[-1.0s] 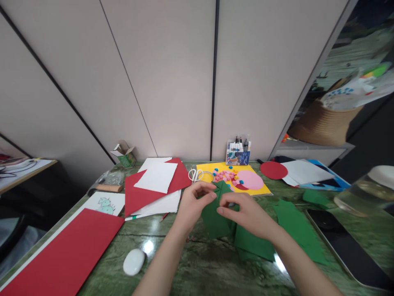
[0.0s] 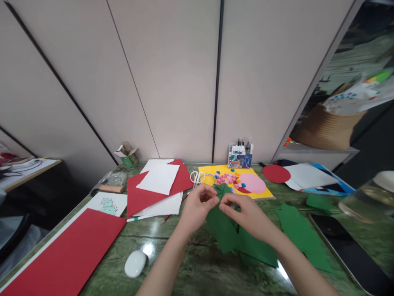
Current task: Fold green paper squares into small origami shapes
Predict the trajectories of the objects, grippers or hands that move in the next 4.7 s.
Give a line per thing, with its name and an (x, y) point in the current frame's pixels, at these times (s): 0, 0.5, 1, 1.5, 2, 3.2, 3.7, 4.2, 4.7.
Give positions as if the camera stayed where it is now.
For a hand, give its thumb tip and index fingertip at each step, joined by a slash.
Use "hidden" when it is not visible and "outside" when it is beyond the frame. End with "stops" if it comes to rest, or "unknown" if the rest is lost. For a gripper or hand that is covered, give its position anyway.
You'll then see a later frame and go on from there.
green paper square: (222, 227) (205, 204) (220, 218) (226, 221) (228, 226) (220, 216) (213, 207) (212, 213) (214, 194)
left hand: (219, 198)/(216, 195) (192, 180)/(190, 181) (213, 192)/(209, 191) (222, 203)/(223, 204) (220, 214)/(223, 216) (213, 200)/(210, 208) (204, 193)/(200, 200) (210, 194)/(205, 203) (221, 212)/(219, 185)
right hand: (222, 205)/(225, 213) (229, 207)/(232, 217) (221, 206)/(222, 211) (223, 206)/(225, 212) (231, 214)/(234, 220) (237, 208)/(240, 215) (238, 205)/(238, 203) (222, 227)/(222, 219) (224, 209)/(224, 202)

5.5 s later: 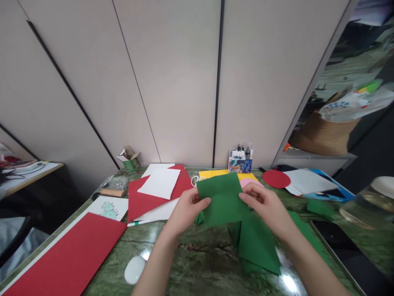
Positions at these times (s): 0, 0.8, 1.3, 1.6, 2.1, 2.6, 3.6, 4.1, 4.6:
green paper square: (222, 199) (224, 195) (222, 204) (225, 223) (227, 227) (220, 215) (225, 215) (229, 224) (228, 217)
left hand: (212, 199)/(218, 190) (215, 201)/(219, 192) (214, 201)/(224, 190) (219, 210)/(218, 191) (223, 208)/(221, 213) (212, 197)/(210, 202) (211, 197)/(208, 208) (225, 214)/(222, 205) (223, 205)/(224, 211)
right hand: (239, 194)/(245, 200) (240, 194)/(244, 199) (232, 202)/(229, 203) (230, 213)/(225, 208) (229, 211)/(226, 208) (231, 205)/(226, 200) (237, 206)/(238, 212) (234, 214)/(235, 220) (238, 203)/(233, 201)

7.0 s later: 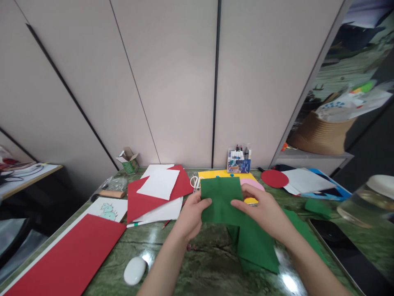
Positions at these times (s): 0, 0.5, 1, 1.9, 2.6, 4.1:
green paper square: (222, 201) (228, 216) (231, 213) (212, 193) (229, 210) (234, 213)
left hand: (215, 199)/(219, 190) (214, 206)/(219, 199) (210, 208)/(216, 210) (210, 191)/(210, 183) (226, 208)/(227, 202) (230, 214)/(234, 201)
right hand: (234, 200)/(240, 202) (240, 200)/(235, 199) (249, 203)/(243, 208) (231, 206)/(225, 203) (236, 195)/(238, 184) (239, 195)/(242, 198)

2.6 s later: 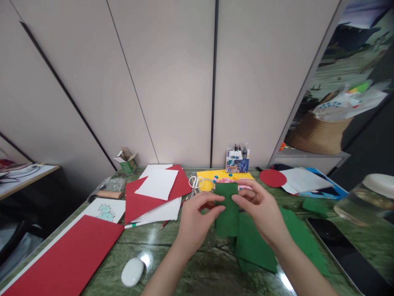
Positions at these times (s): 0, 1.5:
right hand: (233, 195)/(235, 183) (236, 195)/(239, 198)

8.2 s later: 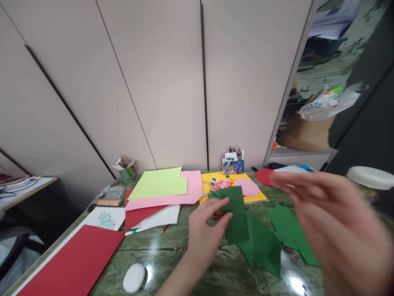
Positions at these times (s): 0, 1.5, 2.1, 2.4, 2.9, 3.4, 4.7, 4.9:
green paper square: (234, 214) (229, 213) (225, 210) (224, 207) (223, 203) (222, 202) (216, 193) (216, 193)
left hand: (229, 215)/(230, 201) (223, 212)/(223, 195) (219, 208)/(217, 193) (217, 207)/(214, 191) (219, 209)/(214, 186) (218, 210)/(212, 185) (219, 212)/(206, 180) (220, 212)/(206, 180)
right hand: (279, 202)/(277, 178) (232, 193)/(238, 199) (230, 193)/(233, 202) (229, 195)/(234, 205) (229, 193)/(235, 203) (228, 194)/(235, 204) (225, 196)/(236, 208) (226, 196)/(237, 208)

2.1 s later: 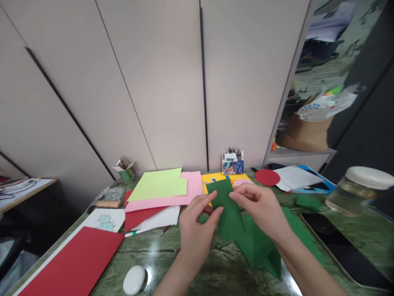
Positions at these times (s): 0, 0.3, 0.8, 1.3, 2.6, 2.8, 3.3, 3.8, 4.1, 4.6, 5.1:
green paper square: (225, 210) (224, 207) (223, 203) (222, 202) (216, 193) (216, 193) (214, 190) stops
left hand: (219, 208)/(217, 193) (217, 207)/(214, 191) (219, 210)/(214, 187) (218, 210)/(212, 186) (219, 212)/(206, 181) (220, 212)/(206, 180) (219, 210)/(202, 179) (209, 202)/(202, 179) (211, 204)/(201, 178) stops

